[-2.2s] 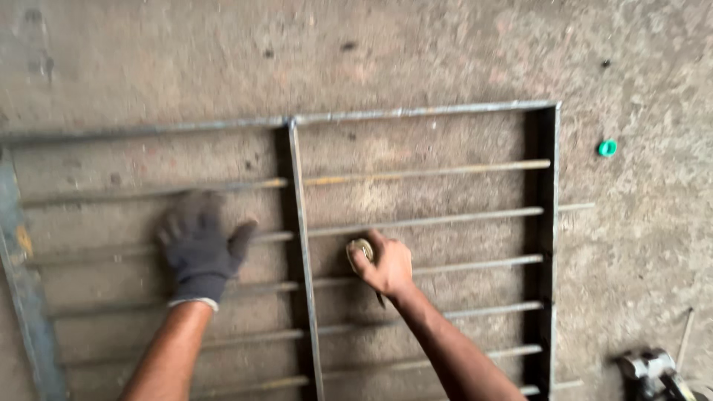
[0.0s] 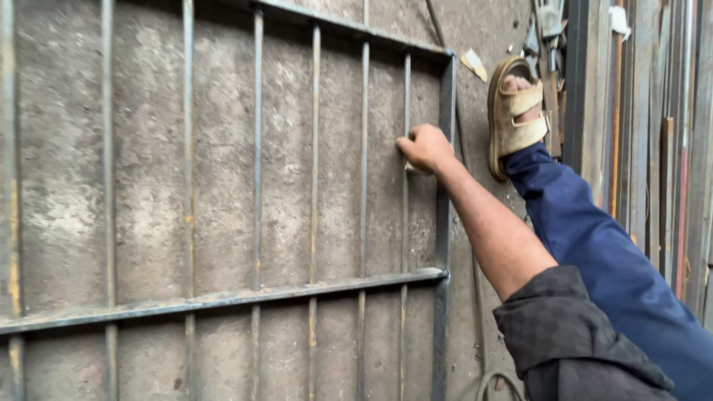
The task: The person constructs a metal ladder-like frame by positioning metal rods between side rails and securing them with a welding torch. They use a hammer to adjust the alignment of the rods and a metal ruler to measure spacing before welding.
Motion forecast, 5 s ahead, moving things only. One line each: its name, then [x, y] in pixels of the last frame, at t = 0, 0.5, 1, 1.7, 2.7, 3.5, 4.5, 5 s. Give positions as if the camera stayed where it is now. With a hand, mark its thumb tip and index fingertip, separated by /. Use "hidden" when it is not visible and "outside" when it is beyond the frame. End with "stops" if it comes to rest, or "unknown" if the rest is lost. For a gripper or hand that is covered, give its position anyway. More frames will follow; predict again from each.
small tape measure: [413, 166] [472, 106] [690, 137] [516, 145] [524, 82] stops
welding electrode holder with cable: outside outside outside outside outside outside outside [449, 61]
right hand: [399, 139]/[410, 146] [448, 118]/[473, 121] [664, 141]/[685, 129] [499, 145]/[503, 145] [417, 151]/[425, 133] outside [552, 19]/[554, 2] [513, 110]/[514, 82]

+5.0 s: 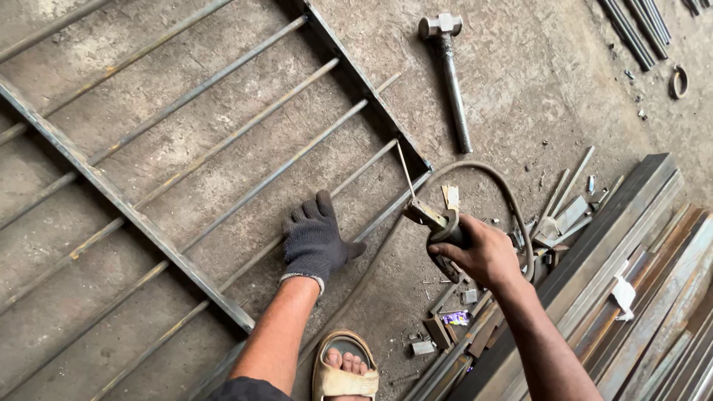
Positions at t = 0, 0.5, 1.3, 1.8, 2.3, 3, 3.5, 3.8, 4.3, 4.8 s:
welding electrode holder with cable: [448, 228] [450, 224] [451, 217] [454, 225] [447, 217] [453, 206] [497, 186] [492, 166] [510, 185] [512, 179]
left hand: [365, 248]/[317, 189] [366, 250]/[318, 191] [365, 246]/[317, 191] [363, 244]/[317, 186] [363, 243]/[317, 181] [364, 243]/[318, 182] [357, 238]/[313, 180] [351, 247]/[303, 190] [341, 259]/[293, 198] [338, 261]/[293, 199]
right hand: [435, 252]/[451, 233] [433, 239]/[445, 215] [435, 234]/[444, 214] [444, 244]/[451, 224] [435, 235]/[448, 219] [439, 225]/[451, 200] [479, 197]/[489, 187] [480, 175]/[500, 166] [440, 228]/[456, 211] [472, 204]/[511, 183]

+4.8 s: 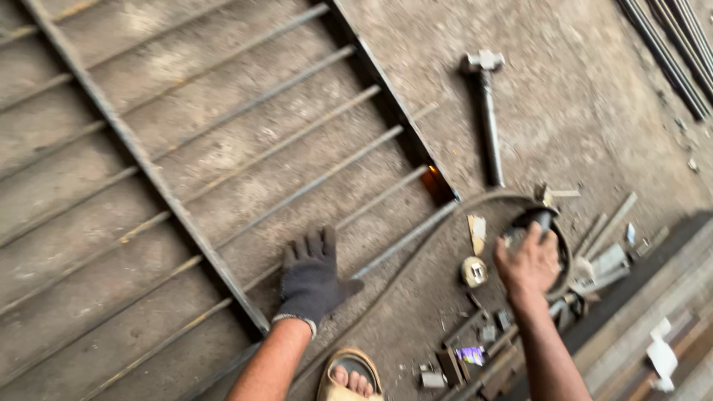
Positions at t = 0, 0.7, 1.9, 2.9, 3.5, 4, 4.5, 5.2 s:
small tape measure: [475, 271] [475, 271] [473, 229] outside [291, 30] outside outside outside
long steel rod: [89, 69] [89, 69] [89, 69] [89, 69] [89, 69] [86, 85] [269, 53] [269, 53]
left hand: [363, 286]/[328, 225] [356, 282]/[323, 221] [348, 276]/[321, 237] outside [283, 21]/[289, 19] [264, 22]/[253, 28] [263, 20]/[250, 29] [261, 14]/[247, 25]
right hand: [500, 245]/[539, 226] [514, 242]/[555, 219] [469, 231]/[471, 215] outside [299, 64]/[304, 41] [413, 7]/[404, 18] outside outside

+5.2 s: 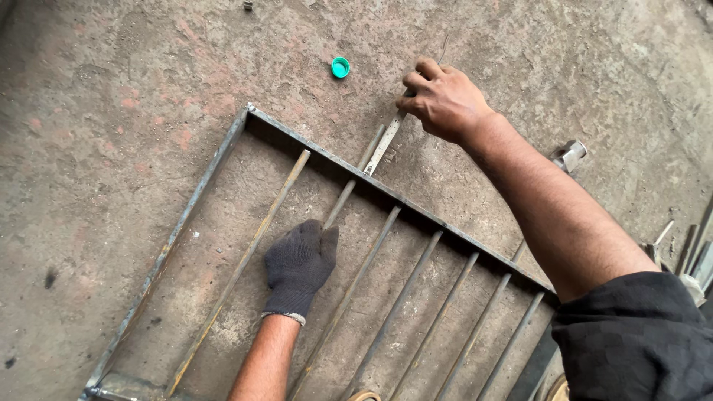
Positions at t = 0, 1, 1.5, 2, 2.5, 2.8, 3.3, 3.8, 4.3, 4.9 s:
small tape measure: [413, 98] [488, 211] [476, 214] [471, 213] [466, 211] [466, 211] [466, 211] [466, 211] [441, 217] [383, 281]
steel hammer: [569, 159] [569, 159] [569, 159] [578, 165] [586, 170] [590, 173] [453, 101] [502, 90] stops
long steel rod: [332, 218] [230, 400] outside [237, 398] outside outside outside outside outside outside
left hand: [334, 227]/[317, 232] [312, 270]/[294, 269] [315, 264]/[303, 273] [330, 235]/[321, 230] [319, 252]/[309, 250] [335, 253]/[322, 250] [342, 250]/[323, 251] [342, 251]/[323, 254] [401, 283]/[402, 263] [387, 243]/[394, 245]
right hand: [412, 104]/[396, 104] [475, 208]/[473, 191] [468, 204]/[464, 186] unknown

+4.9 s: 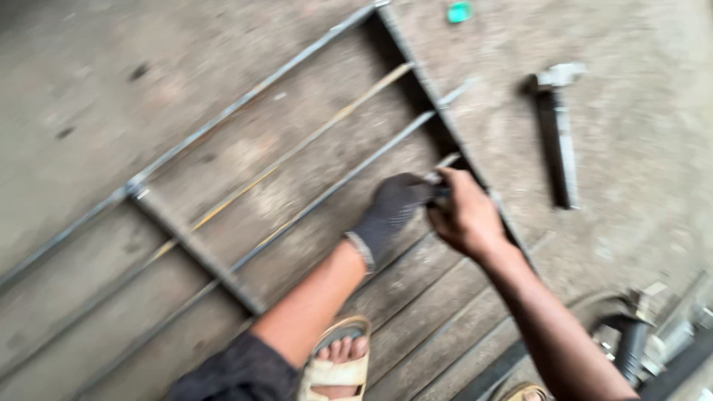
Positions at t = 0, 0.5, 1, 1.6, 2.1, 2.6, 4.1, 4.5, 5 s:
small tape measure: [439, 192] [501, 173] [568, 36] [558, 22] [558, 21] [566, 41] outside outside outside
long steel rod: [234, 267] [267, 244] [284, 227] [305, 211] [310, 205] [281, 221] [314, 326] stops
left hand: [429, 186]/[432, 193] [430, 139]/[411, 130] [424, 135]/[416, 115] [426, 134]/[418, 115] [426, 133]/[418, 114] [421, 127]/[413, 111] outside outside outside
right hand: [432, 207]/[441, 170] [480, 186]/[475, 172] [552, 62]/[543, 50] [540, 54]/[529, 51] [539, 54]/[529, 50] [546, 56]/[539, 53] [356, 224]/[384, 202] [366, 220]/[391, 196] [148, 326]/[41, 321]

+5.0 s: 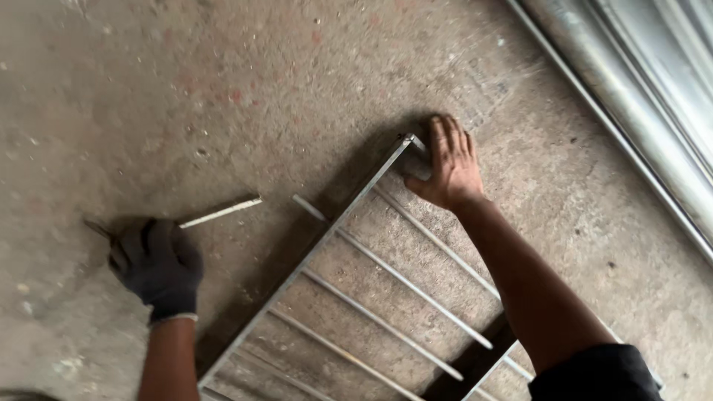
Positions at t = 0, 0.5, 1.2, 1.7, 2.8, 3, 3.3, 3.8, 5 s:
small tape measure: [154, 234] [158, 222] [224, 171] [225, 139] [309, 167] [308, 167] [308, 170] [255, 116] [247, 110]
left hand: [174, 232]/[167, 225] [177, 219]/[173, 212] [236, 175]/[233, 175] [233, 157]/[231, 144] [317, 177]/[315, 177] [309, 180]/[309, 172] [304, 183]/[307, 175] [257, 127]/[263, 129] [246, 118]/[260, 118]
right hand: [408, 181]/[437, 115] [419, 170]/[444, 110] [414, 160]/[443, 102] [405, 153]/[438, 95] [400, 141]/[429, 86] [399, 139]/[430, 82] [396, 140]/[424, 84] [399, 134]/[428, 81] [408, 136]/[437, 78]

